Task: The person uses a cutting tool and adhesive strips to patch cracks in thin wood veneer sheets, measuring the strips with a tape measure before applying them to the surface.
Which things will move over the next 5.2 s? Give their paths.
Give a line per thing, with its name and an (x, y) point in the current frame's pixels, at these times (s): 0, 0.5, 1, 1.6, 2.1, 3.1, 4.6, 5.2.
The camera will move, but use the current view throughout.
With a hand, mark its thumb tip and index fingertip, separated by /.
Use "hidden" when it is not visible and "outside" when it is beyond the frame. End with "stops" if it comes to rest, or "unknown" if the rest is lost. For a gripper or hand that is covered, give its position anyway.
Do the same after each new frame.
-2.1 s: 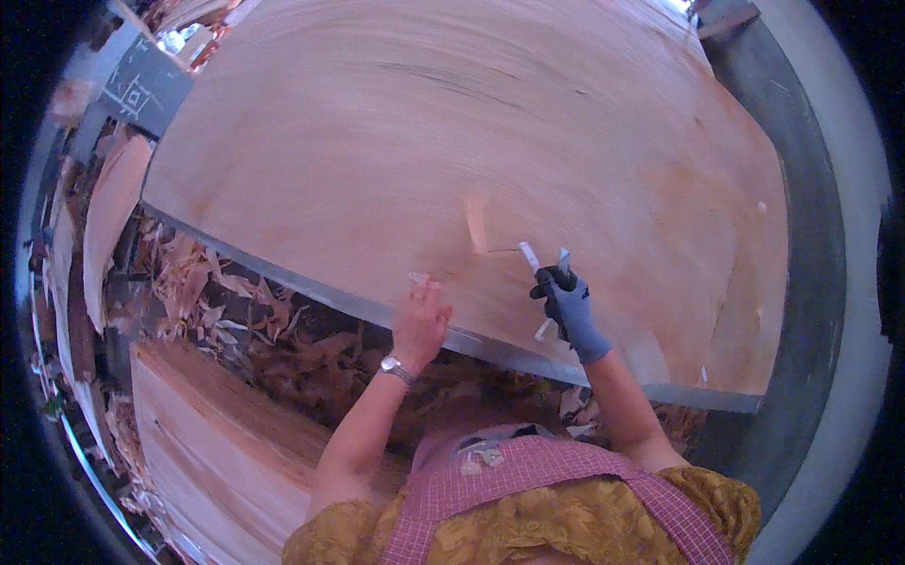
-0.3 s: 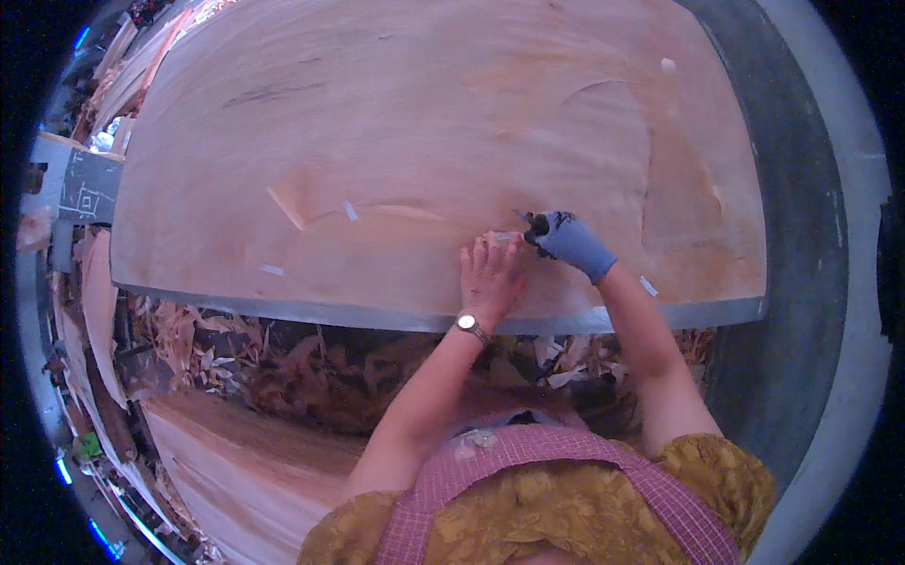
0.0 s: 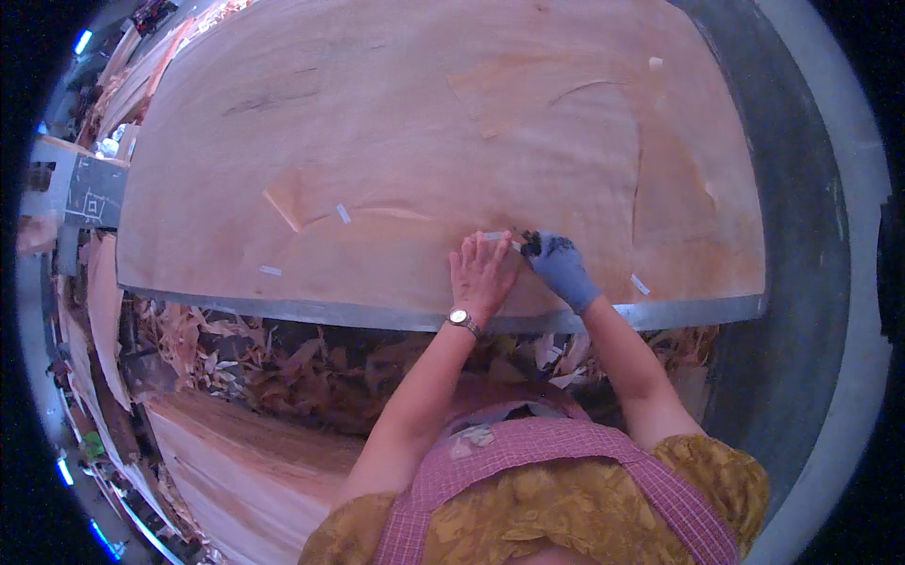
small cutting knife: (523, 239) (559, 258) (581, 284) (586, 271) (600, 263) hidden hidden hidden
short white adhesive strip: (501, 237) (537, 265) (570, 291) (569, 290) (569, 290) hidden hidden hidden
large wood veneer sheet: (431, 141) (431, 141) (431, 141) (431, 141) (431, 141) (414, 133) (552, 74) (552, 74)
left hand: (510, 274)/(506, 230) (541, 293)/(546, 258) (551, 313)/(554, 268) (548, 288)/(543, 242) (433, 205)/(404, 172) (399, 239)/(400, 235) (700, 326)/(699, 316) (810, 223)/(808, 216)
right hand: (524, 245)/(534, 238) (556, 270)/(571, 258) (572, 292)/(574, 282) (584, 277)/(597, 270) (588, 276)/(598, 274) (477, 327)/(465, 295) (695, 386)/(698, 378) (765, 315)/(768, 308)

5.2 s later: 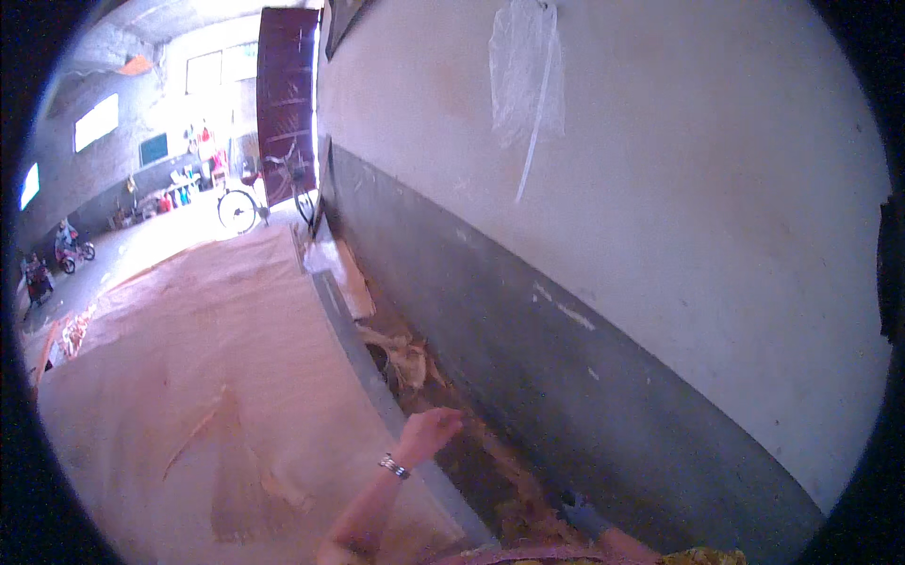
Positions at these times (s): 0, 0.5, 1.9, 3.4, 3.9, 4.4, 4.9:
long white perforated adhesive strip: (529, 158) (529, 158) (529, 158) (516, 250) (475, 318) (377, 337) (357, 341)
left hand: (450, 426)/(449, 416) (408, 320)/(390, 283) (454, 250)/(443, 240) (520, 194)/(524, 198) (449, 330)/(448, 338) (383, 387)/(388, 395) (361, 383)/(360, 395)
right hand: (553, 509)/(556, 496) (513, 406)/(510, 408) (462, 369)/(458, 372) (515, 217)/(511, 214) (452, 338)/(431, 321) (380, 322)/(371, 317) (362, 355)/(358, 357)

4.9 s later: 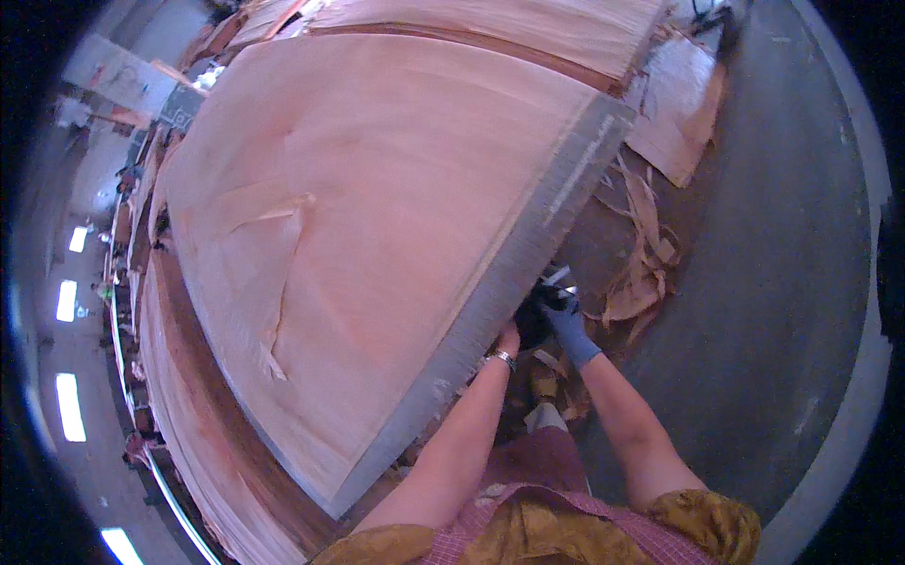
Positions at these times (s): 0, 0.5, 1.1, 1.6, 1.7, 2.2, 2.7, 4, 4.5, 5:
small cutting knife: hidden hidden hidden (240, 434) hidden hidden hidden (205, 286) (215, 290) (228, 296)
long white perforated adhesive strip: (557, 278) (432, 436) (278, 535) (225, 471) (195, 466) (117, 395) (112, 339) (290, 382) stops
left hand: (520, 303)/(511, 303) (415, 486)/(406, 489) (289, 525)/(284, 525) (217, 480)/(214, 478) (205, 469)/(204, 467) (152, 376)/(153, 370) (153, 318)/(157, 315) (194, 266)/(191, 255) (194, 268)/(191, 256) (190, 258)/(188, 245)
right hand: (537, 302)/(539, 291) (546, 313)/(559, 299) (314, 519)/(312, 509) (245, 449)/(242, 438) (214, 457)/(210, 448) (141, 403)/(141, 398) (110, 369)/(113, 366) (204, 292)/(207, 284) (213, 348)/(212, 334) (215, 351)/(220, 342)

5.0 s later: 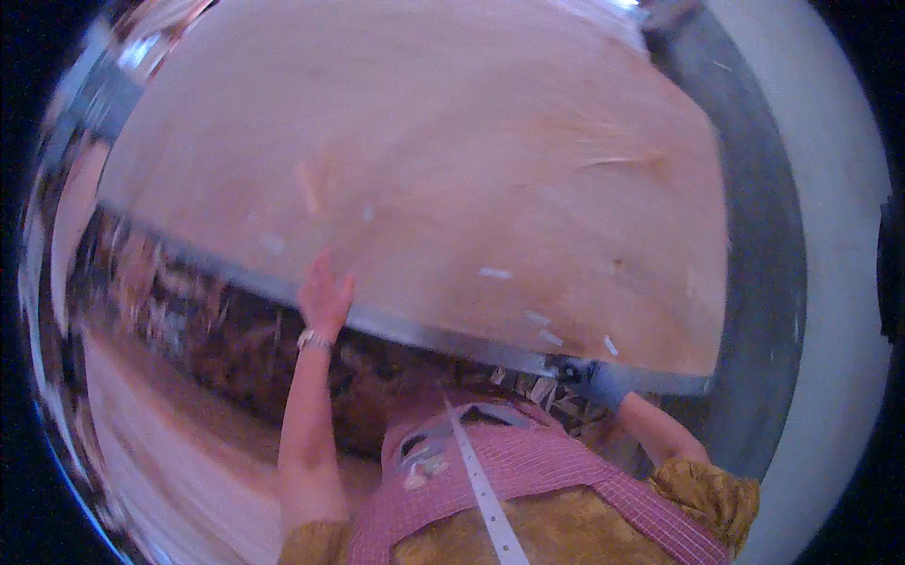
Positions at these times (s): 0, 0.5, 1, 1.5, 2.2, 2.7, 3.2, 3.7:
small cutting knife: (567, 277) (619, 260) (525, 148) (401, 94) (307, 81) (336, 94) (331, 69) (362, 94)
long veneer offcut strip: (629, 169) (629, 169) (499, 216) (350, 129) (313, 40) outside stops
left hand: (353, 279)/(330, 254) (429, 247)/(426, 223) (455, 199)/(456, 202) (302, 107)/(303, 107) (299, 65)/(296, 66) (304, 79)/(296, 69) (307, 80)/(292, 57) (307, 85)/(290, 58)
right hand: (564, 376)/(566, 356) (609, 263)/(616, 267) (505, 158)/(517, 144) (394, 112)/(403, 111) (310, 91)/(316, 87) (345, 93)/(346, 93) (338, 72)/(338, 71) (372, 99)/(374, 95)

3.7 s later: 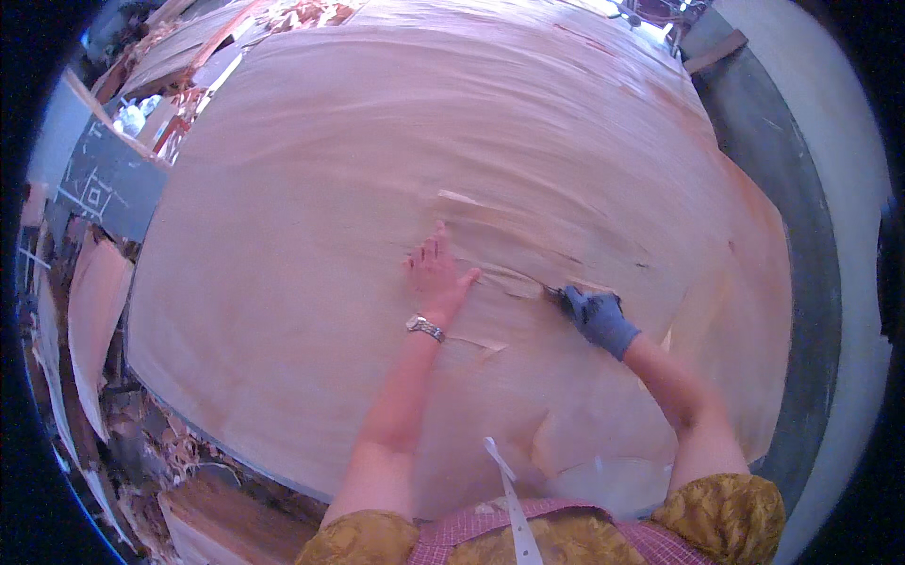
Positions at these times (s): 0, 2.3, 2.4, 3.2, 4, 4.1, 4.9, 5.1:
small cutting knife: (553, 292) (572, 276) (608, 300) (571, 305) (589, 291) (596, 287) (499, 288) (498, 290)
long white perforated adhesive strip: (515, 508) (515, 508) (515, 508) (549, 361) (531, 378) (520, 379) (489, 343) (489, 344)
left hand: (474, 274)/(438, 222) (479, 303)/(487, 290) (481, 303)/(488, 290) (516, 305)/(529, 288) (540, 327)/(548, 300) (543, 315)/(542, 290) (447, 246)/(432, 232) (460, 312)/(468, 283)
right hand: (571, 308)/(571, 299) (562, 297)/(543, 292) (581, 333)/(556, 325) (553, 319)/(546, 321) (579, 312)/(583, 313) (578, 309)/(576, 312) (481, 308)/(479, 315) (479, 312)/(477, 316)

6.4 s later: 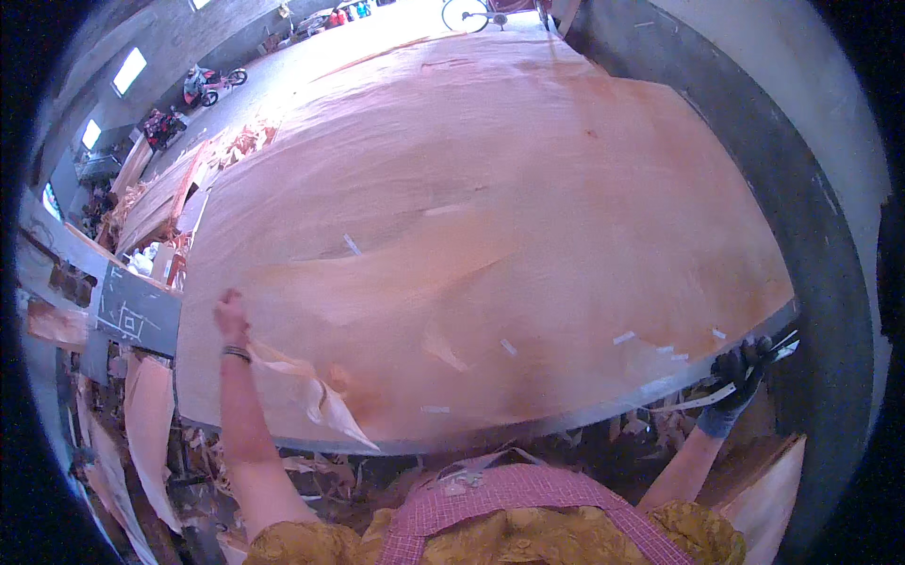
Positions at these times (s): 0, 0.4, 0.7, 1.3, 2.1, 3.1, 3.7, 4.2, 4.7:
small cutting knife: (782, 343) (712, 399) (582, 426) hidden hidden hidden hidden hidden hidden
long white perforated adhesive strip: (703, 400) (646, 455) (531, 477) outside stops
large wood veneer sheet: (474, 247) (474, 247) (474, 247) (506, 253) (540, 270) (479, 288) (418, 301) stops
long veneer offcut strip: (332, 297) (315, 375) (315, 375) (315, 375) hidden hidden hidden hidden hidden
left hand: (245, 289)/(247, 292) (446, 359)/(439, 325) (464, 370)/(466, 337) (486, 302)/(476, 275) (495, 375)/(484, 342) (410, 474)/(388, 483) (489, 502)/(488, 505) (494, 448)/(489, 449) (482, 417)/(479, 418)
right hand: (763, 359)/(762, 348) (679, 425)/(685, 405) (547, 447)/(549, 435) (605, 344)/(607, 333) (698, 370)/(711, 354) (600, 351)/(595, 339) (410, 385)/(392, 384) (430, 355)/(420, 340) (434, 346)/(423, 328)

